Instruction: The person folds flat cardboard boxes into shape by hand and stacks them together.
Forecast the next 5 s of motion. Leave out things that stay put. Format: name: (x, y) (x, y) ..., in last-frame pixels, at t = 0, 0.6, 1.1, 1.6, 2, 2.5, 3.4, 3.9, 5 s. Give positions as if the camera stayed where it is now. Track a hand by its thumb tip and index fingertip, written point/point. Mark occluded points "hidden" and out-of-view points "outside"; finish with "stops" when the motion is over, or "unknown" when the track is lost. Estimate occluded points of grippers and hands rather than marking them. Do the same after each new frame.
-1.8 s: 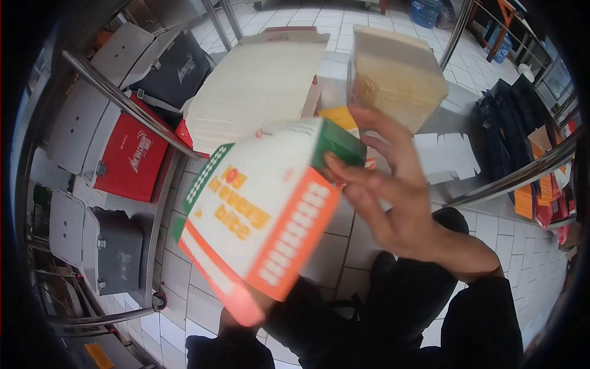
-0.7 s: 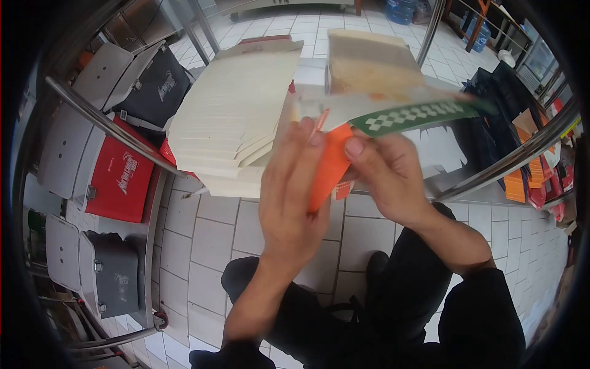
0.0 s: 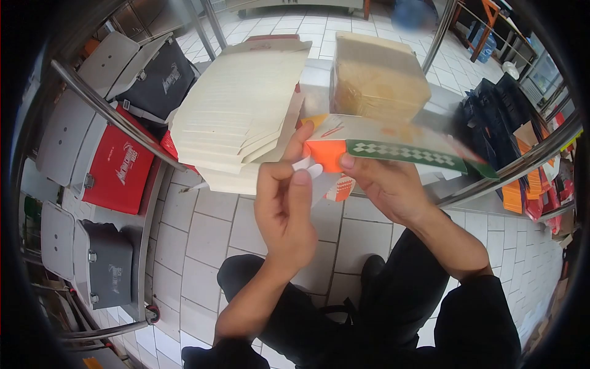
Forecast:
printed orange, green and yellow food box: (360, 148) (385, 171) (315, 173) (321, 146) (315, 165) (320, 178) (310, 157) (368, 185) (341, 161)
left hand: (302, 173)/(302, 169) (339, 196)/(328, 189) (305, 171)/(288, 144) (297, 148)/(286, 143) (270, 174)/(303, 154) (314, 175)/(311, 174) (304, 173)/(302, 164) (320, 183)/(313, 168) (309, 177)/(310, 183)
right hand: (352, 155)/(338, 145) (361, 153)/(356, 114) (341, 204)/(338, 160) (410, 92)/(372, 91) (357, 205)/(358, 192) (353, 169)/(346, 173) (323, 209)/(308, 176) (403, 102)/(396, 115) (359, 142)/(355, 134)

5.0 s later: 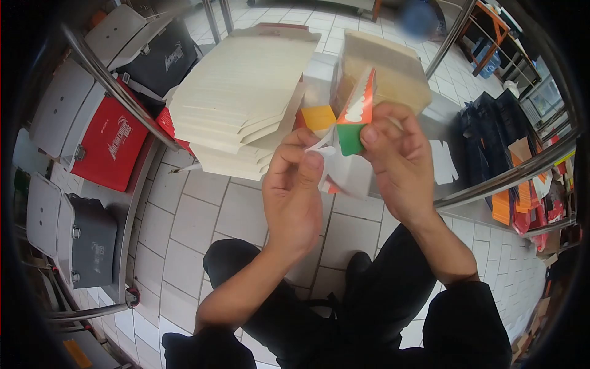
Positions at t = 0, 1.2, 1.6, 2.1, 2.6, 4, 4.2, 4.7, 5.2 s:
printed orange, green and yellow food box: (350, 143) (360, 153) (358, 127) (345, 172) (321, 198) (350, 132) (359, 115) (308, 147) (312, 147)
left hand: (318, 156)/(317, 162) (344, 182)/(332, 180) (353, 180)/(357, 141) (303, 138)/(305, 125) (269, 122)/(270, 116) (330, 155)/(340, 162) (333, 156)/(344, 159) (328, 200)/(324, 177) (330, 202)/(328, 186)
right hand: (370, 125)/(366, 119) (350, 164)/(357, 144) (377, 151)/(363, 129) (328, 205)/(313, 169) (368, 141)/(371, 106) (332, 178)/(354, 85) (362, 99)/(365, 88) (305, 126)/(327, 101) (303, 137)/(318, 110)

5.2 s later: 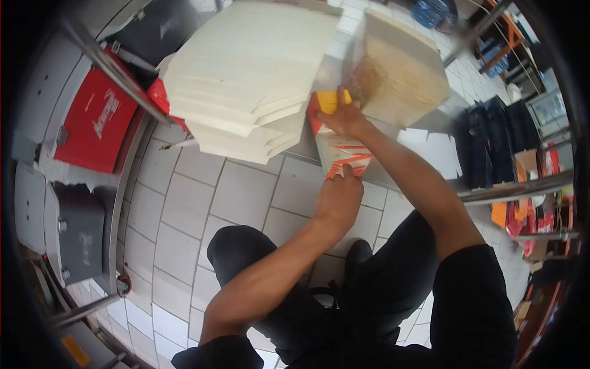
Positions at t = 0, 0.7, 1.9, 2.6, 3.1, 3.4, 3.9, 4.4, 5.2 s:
printed orange, green and yellow food box: (338, 135) (361, 112) stops
printed orange, green and yellow food box: (431, 153) (431, 155) (430, 158) (404, 203) (386, 182) (387, 159) (411, 159) (394, 168) (416, 215)
left hand: (346, 194)/(344, 176) (371, 179)/(366, 176) (380, 187)/(366, 182) (378, 153)/(369, 115) (332, 134)/(348, 124) (397, 169)/(375, 142) (401, 168)/(391, 165) (406, 181)/(389, 144) (336, 149)/(348, 138)
right hand: (316, 118)/(333, 90) (400, 174)/(413, 151) (447, 145)/(451, 144) (391, 186)/(393, 149) (412, 139)/(410, 128) (403, 164)/(402, 151) (436, 148)/(432, 145) (410, 193)/(418, 171) (449, 155)/(444, 132)

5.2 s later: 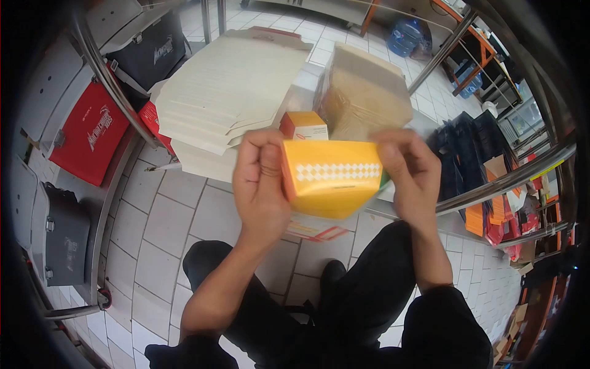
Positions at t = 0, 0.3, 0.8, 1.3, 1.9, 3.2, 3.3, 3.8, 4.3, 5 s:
printed orange, green and yellow food box: (332, 186) (343, 180) (379, 145) (385, 168) (396, 169) (358, 127) (356, 110) (271, 138) (267, 192) (275, 194)
left hand: (276, 148)/(287, 142) (340, 192)/(312, 159) (370, 239)/(348, 178) (355, 210)/(349, 192) (374, 228)/(369, 213) (345, 219)/(338, 208) (370, 251)/(369, 235) (293, 148)/(284, 122) (312, 176)/(303, 150) (299, 172)/(292, 155)
right hand: (380, 153)/(376, 136) (410, 139)/(394, 128) (416, 193)/(404, 166) (375, 204)/(384, 188) (382, 212)/(393, 174) (409, 150)/(410, 132) (432, 148)/(425, 124) (391, 164)/(423, 144) (379, 184)/(380, 168) (348, 202)/(343, 181)

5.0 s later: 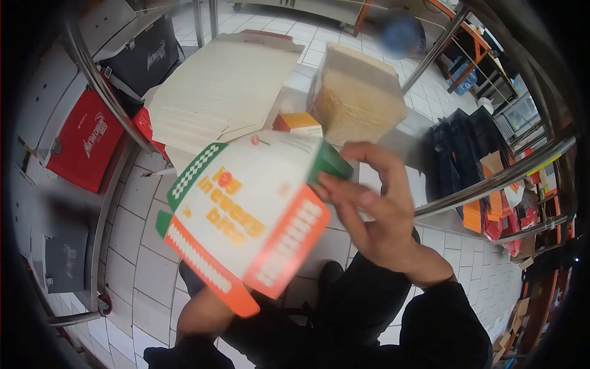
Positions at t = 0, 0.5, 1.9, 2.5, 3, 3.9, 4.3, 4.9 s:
printed orange, green and yellow food box: (263, 198) (322, 143) (382, 183) (337, 190) (327, 151) (340, 154) (311, 178) (302, 168)
left hand: (287, 175)/(280, 158) (257, 150)/(272, 137) (307, 168)/(306, 170) (327, 179)/(320, 160) (322, 167)/(313, 156) (319, 206)/(332, 195) (296, 170)/(297, 147) (318, 178)/(312, 165)
right hand: (336, 204)/(330, 183) (388, 140)/(366, 120) (348, 186)/(348, 169) (319, 212)/(307, 195) (402, 123)/(384, 112) (379, 162)/(389, 143) (345, 197)/(346, 184) (334, 191)/(345, 190)

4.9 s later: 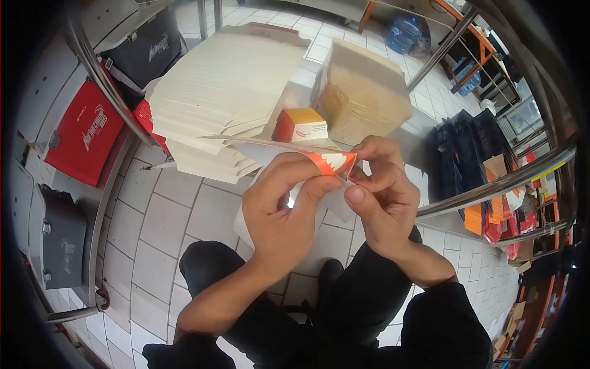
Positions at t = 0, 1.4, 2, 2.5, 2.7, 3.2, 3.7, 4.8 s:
printed orange, green and yellow food box: (313, 168) (327, 194) (350, 198) (355, 156) (352, 181) (356, 175) (360, 164) (311, 213)
left hand: (330, 178)/(324, 165) (348, 186)/(355, 177) (323, 161)/(319, 157) (344, 185)/(336, 187) (325, 176)/(313, 179) (337, 187)/(331, 184) (358, 202)/(374, 171) (275, 130)/(266, 116)
right hand: (346, 193)/(357, 192) (366, 152)/(351, 156) (400, 143)/(390, 146) (392, 155)/(381, 139) (369, 156)/(363, 143) (346, 188)/(352, 173) (372, 168)/(376, 139) (333, 191)/(335, 146)

